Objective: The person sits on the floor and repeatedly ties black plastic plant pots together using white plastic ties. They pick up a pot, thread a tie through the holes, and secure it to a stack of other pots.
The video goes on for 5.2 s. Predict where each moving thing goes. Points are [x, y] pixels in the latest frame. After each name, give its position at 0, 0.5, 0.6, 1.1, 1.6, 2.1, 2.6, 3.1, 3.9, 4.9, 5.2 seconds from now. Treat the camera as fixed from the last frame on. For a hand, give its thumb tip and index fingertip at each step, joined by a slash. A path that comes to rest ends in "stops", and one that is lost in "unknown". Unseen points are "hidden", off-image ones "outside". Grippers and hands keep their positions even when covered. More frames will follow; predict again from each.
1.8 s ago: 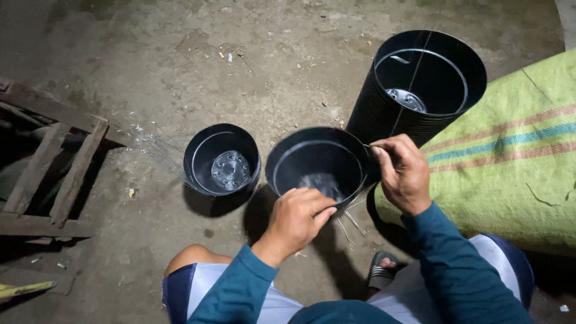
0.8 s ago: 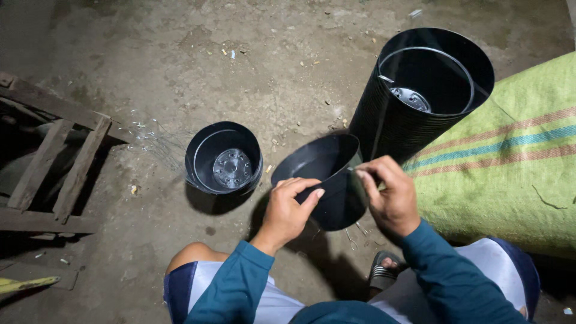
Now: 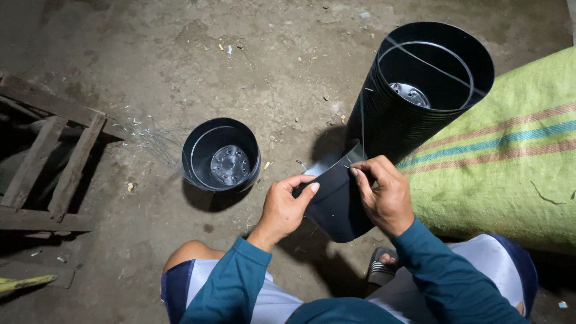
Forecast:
black plastic plant pot: [337, 196] [323, 184] [320, 180] [319, 205] [313, 225] [318, 226] [312, 194] [319, 223] [319, 210] [314, 218] [307, 201]
thin looped wire hanger: [364, 101] [359, 89] [359, 89] [346, 91] [293, 122] [310, 104] [308, 112] [300, 123] [301, 120] [329, 124] [311, 93]
left hand: [316, 186]/[318, 182] [316, 187]/[316, 182] [316, 188]/[316, 183] [321, 189]/[321, 182] [327, 186]/[324, 178] [325, 188]/[324, 184] [321, 201]/[321, 198] [326, 198]/[321, 193] [322, 187]/[319, 188] [320, 187]/[318, 186] [309, 178]/[307, 178]
right hand: [355, 170]/[356, 166] [353, 172]/[355, 168] [352, 172]/[355, 170] [336, 182]/[341, 175] [327, 193]/[332, 186] [330, 196]/[333, 190] [324, 204]/[327, 197] [329, 205]/[326, 195] [321, 199]/[330, 194] [320, 211]/[322, 207] [364, 165]/[373, 153]

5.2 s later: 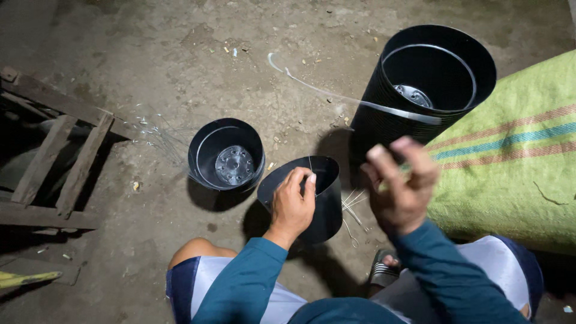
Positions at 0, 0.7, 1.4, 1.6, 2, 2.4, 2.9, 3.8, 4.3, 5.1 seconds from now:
black plastic plant pot: [311, 200] [308, 210] [343, 210] [342, 209] [337, 222] [337, 221] [333, 221] [324, 199] [328, 212] [321, 204]
thin looped wire hanger: [315, 93] [306, 92] [338, 110] [336, 127] [309, 139] [316, 141] [310, 145] [291, 131] [299, 130] [295, 133]
left hand: [313, 177]/[311, 176] [290, 161]/[288, 165] [330, 195]/[325, 174] [336, 195]/[335, 187] [325, 188]/[325, 187] [325, 186]/[325, 185] [328, 188]/[328, 184] [331, 198]/[331, 197] [335, 196]/[332, 194] [333, 191]/[330, 191]
right hand: [367, 163]/[376, 151] [371, 160]/[371, 158] [370, 154]/[368, 156] [363, 155]/[365, 154] [356, 169]/[356, 167] [347, 179]/[342, 178] [340, 188]/[342, 180] [336, 204]/[343, 196] [340, 202]/[337, 194] [331, 197]/[340, 194]

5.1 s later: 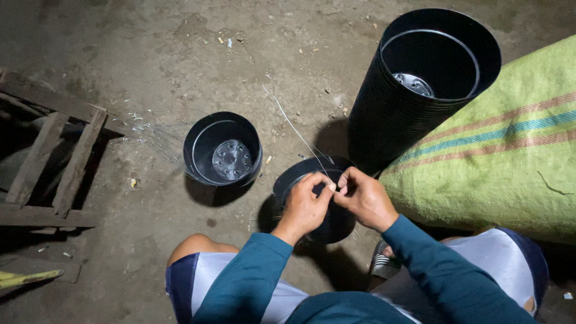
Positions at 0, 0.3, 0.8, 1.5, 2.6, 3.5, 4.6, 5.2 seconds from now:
black plastic plant pot: [320, 200] [320, 205] [319, 210] [301, 185] [234, 129] [220, 146] [228, 149] [228, 149]
thin looped wire hanger: [292, 128] [295, 130] [300, 129] [278, 163] [277, 62] hidden hidden hidden
left hand: [332, 186]/[329, 186] [329, 186]/[328, 185] [331, 192]/[330, 192] [262, 141]/[273, 143] [101, 147]/[105, 126] [145, 141]/[130, 121] [284, 138]/[275, 120] [342, 188]/[343, 185]
right hand: [330, 193]/[339, 189] [330, 194]/[335, 192] [339, 208]/[340, 202] [325, 216]/[330, 208] [274, 176]/[263, 167] [268, 166]/[264, 152] [368, 174]/[364, 170] [358, 174]/[352, 168]

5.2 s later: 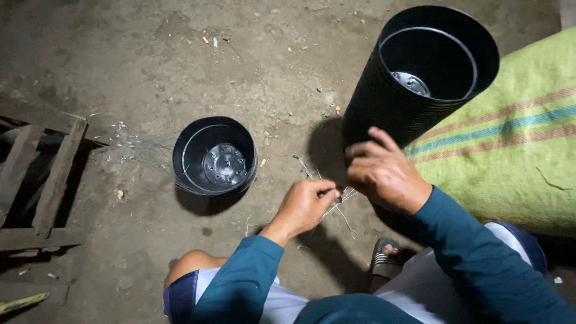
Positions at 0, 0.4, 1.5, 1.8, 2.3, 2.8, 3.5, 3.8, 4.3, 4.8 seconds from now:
black plastic plant pot: [437, 54] [437, 54] [437, 54] [437, 54] [437, 54] [437, 54] [437, 54] [437, 54] [422, 59] [425, 8]
thin looped wire hanger: [344, 191] [347, 185] [351, 187] [350, 188] [350, 180] [332, 190] [399, 8] outside [562, 60] outside
left hand: [337, 194]/[338, 191] [343, 194]/[346, 191] [344, 198]/[345, 199] [345, 195]/[347, 197] [339, 188]/[338, 181] [315, 159]/[322, 158] [444, 126]/[428, 74] [462, 130]/[467, 106] [444, 100]/[432, 102] [460, 48]/[450, 40]
right hand: [354, 181]/[348, 176] [357, 178]/[352, 177] [353, 184]/[355, 193] [352, 186]/[353, 194] [352, 182]/[349, 190] [341, 206]/[341, 209] [390, 146]/[389, 138] [496, 96]/[499, 90] [493, 101]/[496, 94] [505, 98]/[509, 88]

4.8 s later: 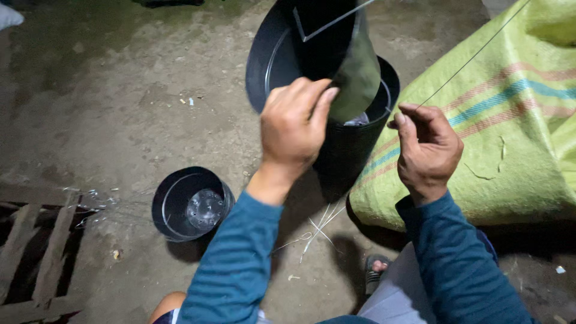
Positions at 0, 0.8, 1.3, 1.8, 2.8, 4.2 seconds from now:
black plastic plant pot: [311, 59] [277, 208] [264, 217] [266, 219] [284, 244] [270, 214]
thin looped wire hanger: [468, 61] [242, 93] [241, 120] [244, 121] [268, 185] [261, 154]
left hand: [333, 89]/[326, 83] [259, 204]/[261, 198] [261, 208]/[262, 202] [264, 210]/[264, 204] [281, 213]/[280, 206] [285, 211]/[286, 213]
right hand: [400, 115]/[401, 106] [283, 196]/[279, 186] [279, 207]/[275, 196] [280, 209]/[276, 197] [286, 220]/[289, 205] [296, 225]/[296, 222]

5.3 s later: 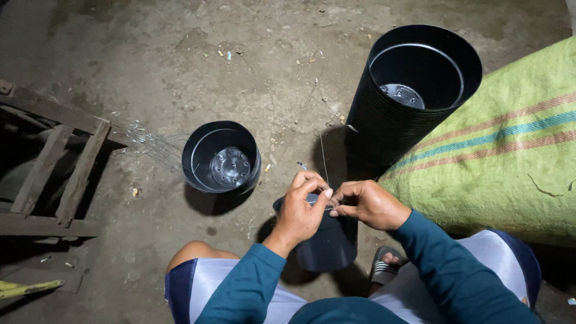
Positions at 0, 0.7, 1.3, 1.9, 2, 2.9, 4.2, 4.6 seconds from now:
black plastic plant pot: [322, 232] [318, 209] [320, 221] [324, 239] [326, 238] [339, 212] [322, 196] [317, 182]
thin looped wire hanger: [321, 140] [312, 126] [316, 104] [291, 99] [292, 101] [315, 135] [292, 128] [297, 134]
left hand: [329, 192]/[326, 189] [318, 185]/[317, 186] [308, 183]/[308, 185] [264, 162]/[267, 164] [271, 161]/[272, 159] [315, 183]/[317, 182] [324, 196]/[326, 190] [326, 196]/[328, 196]
right hand: [335, 213]/[335, 205] [354, 160]/[375, 143] [368, 149]/[368, 143] [372, 157]/[365, 163] [376, 155]/[369, 160] [365, 162]/[360, 160] [337, 199]/[345, 191] [334, 201]/[340, 195]

